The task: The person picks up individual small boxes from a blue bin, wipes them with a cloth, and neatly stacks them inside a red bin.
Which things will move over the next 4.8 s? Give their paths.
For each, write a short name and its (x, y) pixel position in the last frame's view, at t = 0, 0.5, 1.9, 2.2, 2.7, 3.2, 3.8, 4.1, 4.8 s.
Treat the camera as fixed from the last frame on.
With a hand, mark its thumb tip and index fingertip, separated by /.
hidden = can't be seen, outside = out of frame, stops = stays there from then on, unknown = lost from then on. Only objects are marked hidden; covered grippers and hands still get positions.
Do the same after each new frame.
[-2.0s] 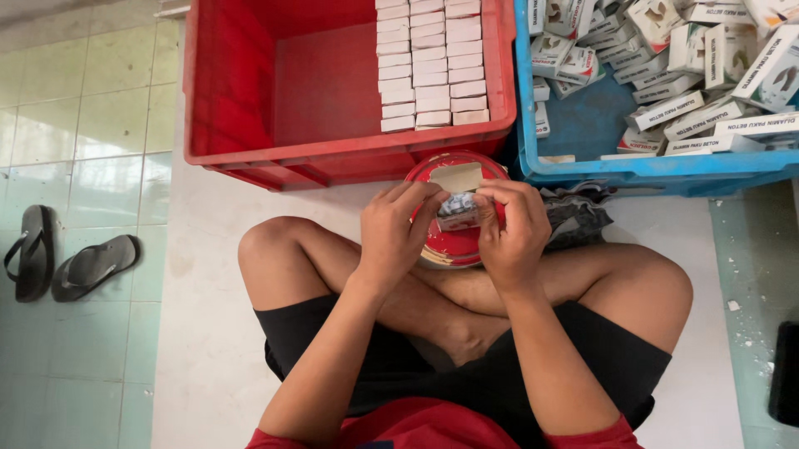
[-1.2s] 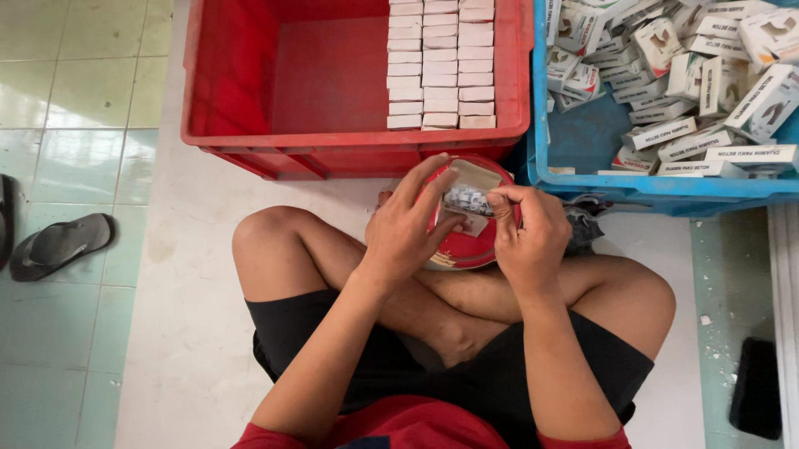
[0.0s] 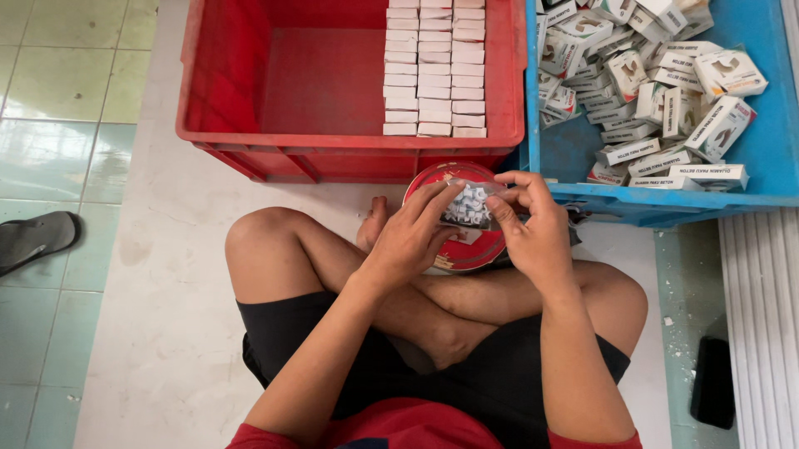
clear plastic bag of white clips: (468, 205) (468, 203) (468, 206) (464, 205) (459, 213) (462, 217) (458, 222) (451, 210) (468, 215)
left hand: (458, 225)/(462, 184) (457, 227)/(460, 182) (457, 228)/(460, 183) (456, 229)/(458, 187) (453, 222)/(442, 195) (457, 231)/(457, 218) (435, 226)/(438, 199) (441, 220)/(429, 186) (449, 227)/(451, 205)
right hand: (487, 198)/(497, 179) (491, 194)/(497, 182) (488, 196)/(493, 186) (475, 206)/(491, 188) (468, 222)/(477, 214) (468, 231)/(473, 218) (486, 229)/(488, 207) (477, 226)/(479, 214) (491, 224)/(505, 213)

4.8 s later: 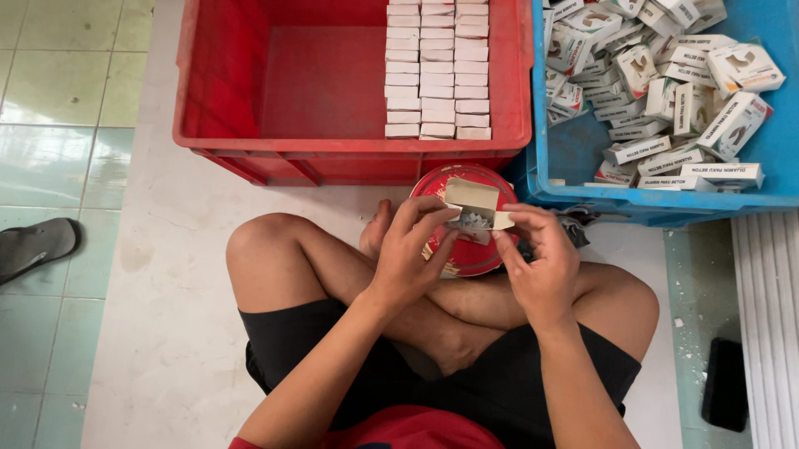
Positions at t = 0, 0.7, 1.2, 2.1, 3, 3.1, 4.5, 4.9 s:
small white printed cardboard box: (473, 218) (479, 218) (496, 223) (489, 227) (489, 226) (489, 225) stops
left hand: (454, 232)/(457, 210) (462, 228)/(466, 215) (478, 232)/(480, 220) (474, 225)/(482, 218) (473, 233)/(475, 224) (476, 232)/(477, 222) (473, 230)/(482, 211) (476, 228)/(483, 207)
right hand: (498, 228)/(513, 216) (504, 225)/(500, 212) (509, 219)/(538, 211) (500, 222)/(501, 216) (499, 234)/(496, 221) (499, 236)/(500, 218) (510, 222)/(520, 220) (510, 221)/(524, 223)

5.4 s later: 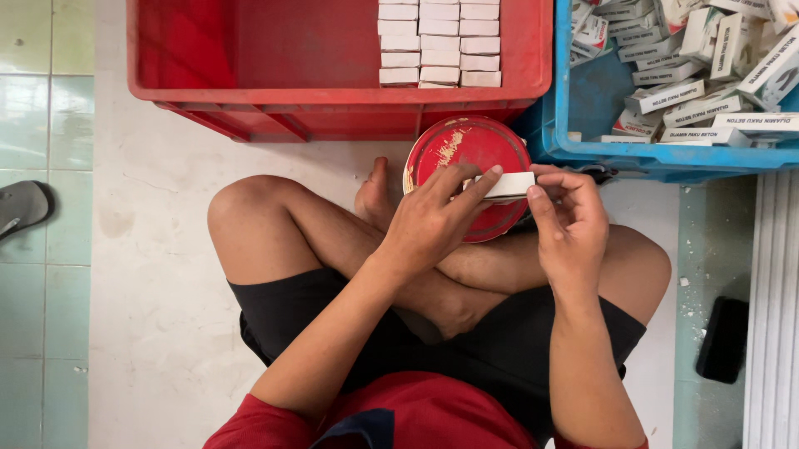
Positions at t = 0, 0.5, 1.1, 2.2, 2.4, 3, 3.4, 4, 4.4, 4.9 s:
small white printed cardboard box: (503, 187) (504, 185) (509, 186) (479, 197) (489, 200) (488, 210) (486, 202) stops
left hand: (487, 197)/(497, 172) (485, 194)/(500, 167) (485, 196)/(503, 165) (459, 174)/(477, 141) (480, 209)/(483, 153) (492, 195)/(488, 172) (473, 161)/(480, 166) (478, 170)/(482, 151) (474, 166)/(481, 152) (471, 163)/(479, 154)
right hand: (533, 185)/(542, 179) (513, 205)/(517, 181) (521, 203)/(517, 184) (499, 161)/(504, 158) (515, 161)/(501, 157) (507, 163)/(490, 165) (509, 160)/(498, 158) (519, 167)/(509, 153) (520, 167)/(510, 151) (516, 169)/(504, 158)

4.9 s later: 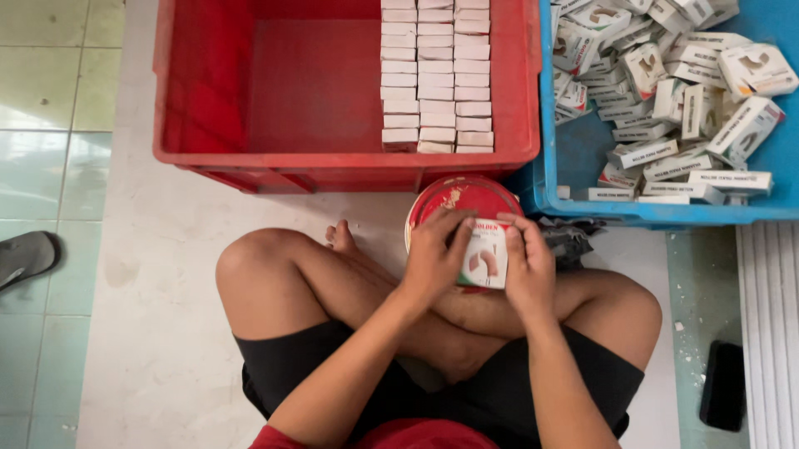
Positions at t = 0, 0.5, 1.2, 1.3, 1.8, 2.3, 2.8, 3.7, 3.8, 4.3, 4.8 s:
small white printed cardboard box: (484, 254) (481, 220) (390, 123) (392, 131) (396, 149) stops
left hand: (471, 223)/(479, 214) (472, 222)/(474, 198) (378, 142)/(387, 124) (380, 153)/(392, 131) (387, 168)/(380, 146) (386, 169)/(373, 161) (382, 171)/(371, 172) (383, 169)/(376, 172) (377, 171)/(375, 161) (373, 136)/(388, 101) (373, 122)/(390, 88)
right hand: (513, 227)/(501, 216) (510, 232)/(502, 216) (416, 145)/(407, 132) (423, 151)/(410, 142) (419, 167)/(420, 145) (412, 161)/(441, 152) (412, 156)/(441, 152) (415, 157)/(449, 151) stops

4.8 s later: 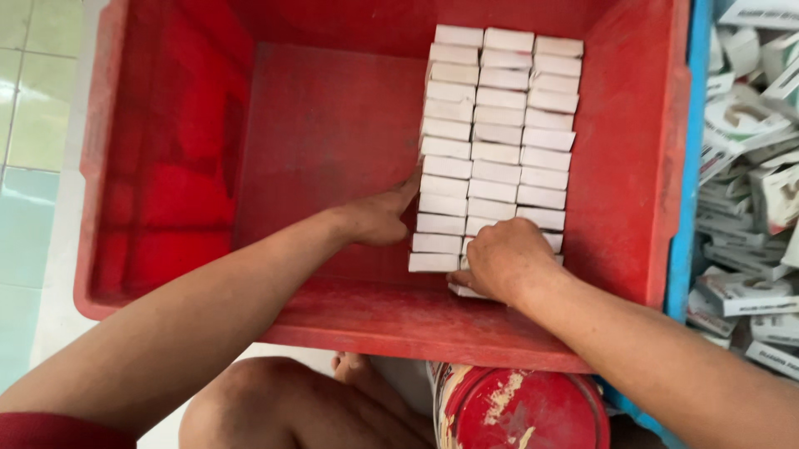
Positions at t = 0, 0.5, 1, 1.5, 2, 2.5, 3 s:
left hand: (402, 229)/(427, 173) (421, 215)/(432, 155) (442, 210)/(422, 127) (460, 197)/(410, 132) (482, 132)/(425, 67) (472, 111)/(430, 52) (471, 127)/(428, 55)

